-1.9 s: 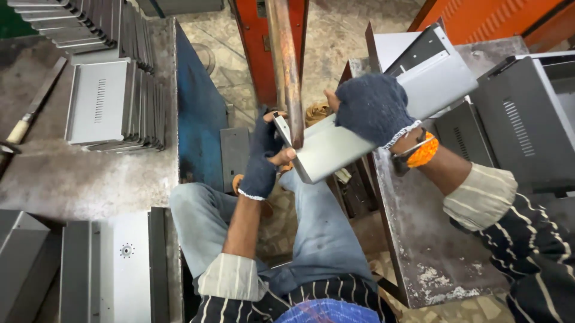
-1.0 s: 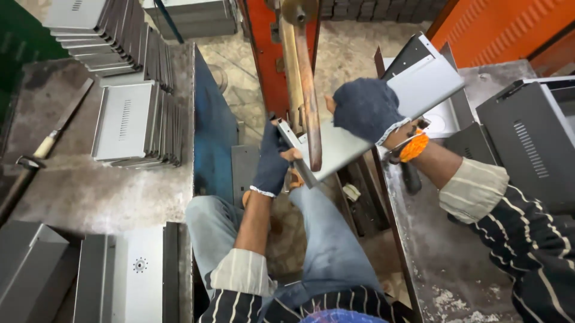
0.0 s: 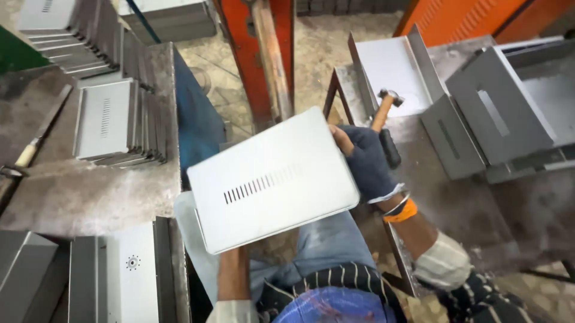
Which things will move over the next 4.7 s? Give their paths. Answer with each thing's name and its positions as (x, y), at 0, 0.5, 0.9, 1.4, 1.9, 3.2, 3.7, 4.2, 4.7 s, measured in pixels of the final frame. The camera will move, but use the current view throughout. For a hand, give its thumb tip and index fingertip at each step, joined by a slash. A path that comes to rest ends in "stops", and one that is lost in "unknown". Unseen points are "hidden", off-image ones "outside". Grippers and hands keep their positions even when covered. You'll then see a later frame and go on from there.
grey sheet-metal housing with vented end: (272, 182) (287, 188) (295, 183) (232, 159) (201, 117) (202, 121) (203, 124) (210, 116) (212, 108)
left hand: (217, 174)/(226, 166) (218, 180)/(222, 190) (229, 171)/(230, 182) (265, 128)/(252, 144) (248, 100)/(236, 110) (249, 103)/(238, 110) (250, 108)/(243, 113) (254, 93)/(244, 96) (259, 93)/(251, 92)
right hand: (332, 129)/(326, 142) (359, 155)/(354, 152) (364, 153)/(356, 150) (312, 167)/(315, 125) (285, 146)/(290, 106) (285, 138)/(289, 100) (287, 141)/(292, 105) (296, 113)/(292, 94) (299, 110)/(296, 95)

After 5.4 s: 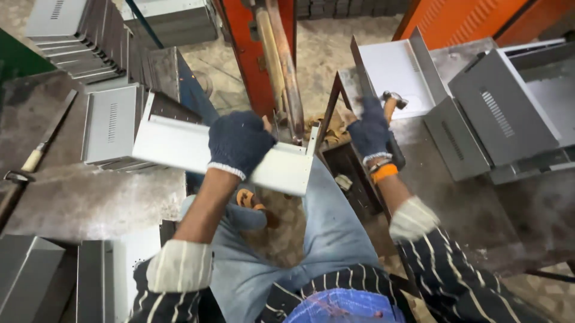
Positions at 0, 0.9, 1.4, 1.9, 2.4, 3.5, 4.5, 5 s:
grey sheet-metal housing with vented end: (225, 148) (239, 183) (245, 183) (246, 186) (265, 193) outside (520, 48) (520, 48)
ball-peen hammer with wooden handle: (389, 108) (377, 207) (362, 205) (377, 148) (390, 111) stops
grey bent metal chassis with keyholes: (117, 274) (117, 274) (117, 274) (117, 274) (117, 274) hidden (136, 258) (136, 271)
left hand: (269, 124)/(258, 134) (270, 143)/(265, 158) (271, 144)/(266, 159) (271, 150)/(266, 165) (293, 157)/(285, 172) (466, 186)/(482, 166) (183, 249)/(183, 236) (166, 232)/(155, 225)
right hand: (344, 111)/(358, 98) (369, 204)/(366, 201) (350, 205)/(349, 198) (372, 141)/(372, 145) (369, 128)/(375, 116) outside (222, 211)/(218, 201) (197, 235)/(159, 208)

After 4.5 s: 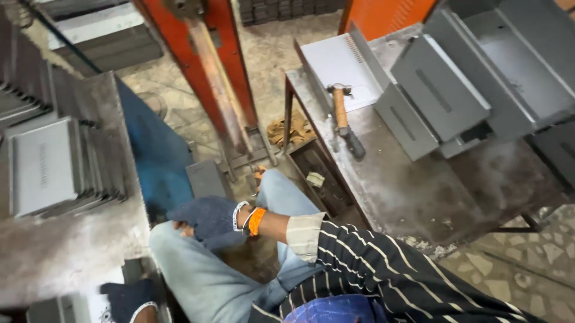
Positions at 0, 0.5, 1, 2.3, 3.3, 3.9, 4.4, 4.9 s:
grey bent metal chassis with keyholes: (94, 303) (100, 316) (122, 248) (293, 113) (268, 105) (265, 113) (269, 111) (258, 83)
grey vented metal end panel: (42, 166) (42, 166) (42, 166) (42, 166) (97, 123) (219, 174) (221, 171) (208, 142)
left hand: (151, 281)/(150, 267) (129, 268)/(116, 262) (155, 251)/(129, 238) (280, 183)/(272, 170) (84, 132)/(88, 140) (210, 181)/(237, 184) (213, 169)/(237, 159) (258, 185)/(206, 142)
right hand: (183, 235)/(178, 226) (157, 267)/(105, 247) (197, 248)/(181, 185) (302, 172)/(296, 164) (284, 191)/(276, 164) (287, 184)/(287, 160) (289, 187)/(279, 168) (275, 137)/(270, 133)

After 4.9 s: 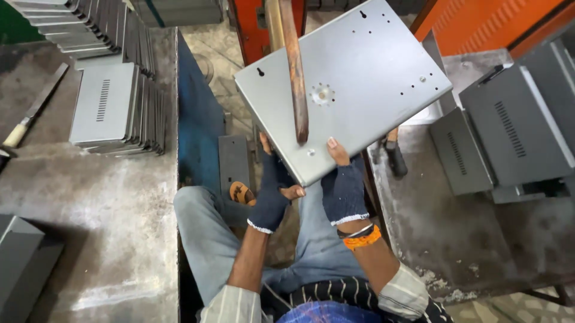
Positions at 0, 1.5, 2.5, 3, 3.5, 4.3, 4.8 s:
grey bent metal chassis with keyholes: (341, 90) (338, 79) (339, 82) (340, 86) (341, 75) (338, 78) (306, 85)
grey vented metal end panel: (267, 135) (268, 140) (334, 160) (337, 162) (345, 154) (346, 158) (314, 165)
left hand: (306, 191)/(260, 132) (262, 155)/(255, 131) (271, 147)/(281, 137) (273, 149)/(281, 139) (282, 150)/(281, 132) (282, 160)/(268, 132) (251, 165)/(246, 145)
right hand: (333, 145)/(327, 138) (335, 141)/(337, 128) (391, 121)/(377, 116) (391, 119)/(375, 114) (394, 100)/(374, 100) (397, 101)/(372, 102) (362, 109)/(342, 103)

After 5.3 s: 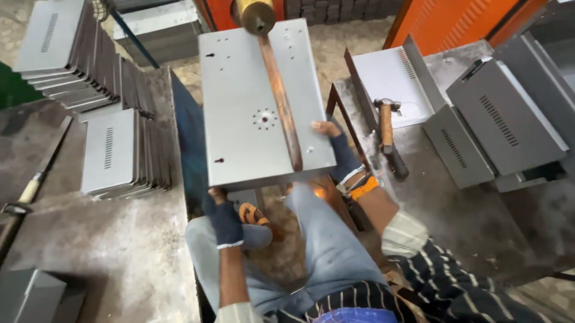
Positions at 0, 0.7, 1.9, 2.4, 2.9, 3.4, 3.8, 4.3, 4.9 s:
grey bent metal chassis with keyholes: (267, 103) (301, 98) (355, 124) (356, 126) (360, 126) (342, 109) (341, 107) (346, 166) (315, 215)
grey vented metal end panel: (272, 180) (309, 169) (283, 164) (283, 167) (285, 170) (270, 150) (274, 156) (279, 203) (315, 215)
left hand: (211, 189)/(223, 190) (249, 171)/(240, 153) (292, 170)/(273, 134) (290, 171)/(274, 136) (292, 171)/(274, 139) (278, 147)/(257, 120) (233, 148)/(259, 126) (210, 191)/(236, 170) (233, 201)/(242, 217)
right hand: (320, 125)/(310, 124) (358, 120)/(342, 115) (306, 114)/(329, 127) (310, 121)/(333, 127) (313, 123)/(330, 128) (296, 98)/(314, 107) (299, 109)/(313, 110) (307, 147)/(328, 160) (375, 159)/(350, 160)

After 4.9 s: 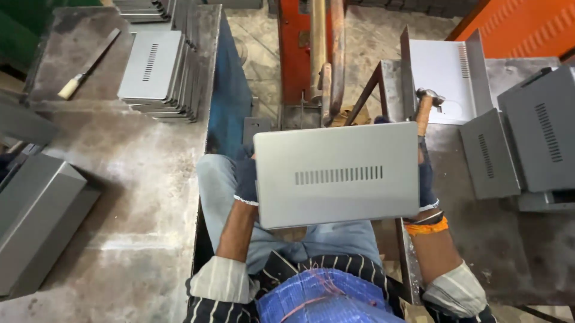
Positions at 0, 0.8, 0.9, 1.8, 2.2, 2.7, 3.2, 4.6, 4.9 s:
grey bent metal chassis with keyholes: (337, 175) (259, 82) (259, 82) (256, 85) (255, 85) (266, 75) (267, 70) (520, 230) outside
grey vented metal end panel: (337, 175) (344, 110) (345, 111) (345, 112) (346, 113) (349, 100) (350, 96) (396, 147) outside
left hand: (263, 142)/(265, 161) (304, 66)/(290, 75) (302, 68)/(288, 75) (303, 76)/(289, 82) (303, 79)/(295, 81) (314, 64)/(305, 64) (316, 57)/(304, 62) (568, 214)/(531, 199) (532, 193)/(560, 167)
right hand: (415, 133)/(388, 131) (327, 126)/(346, 88) (329, 126)/(345, 90) (328, 128)/(344, 93) (331, 130)/(345, 96) (357, 92)/(359, 73) (354, 97)/(353, 80) outside outside

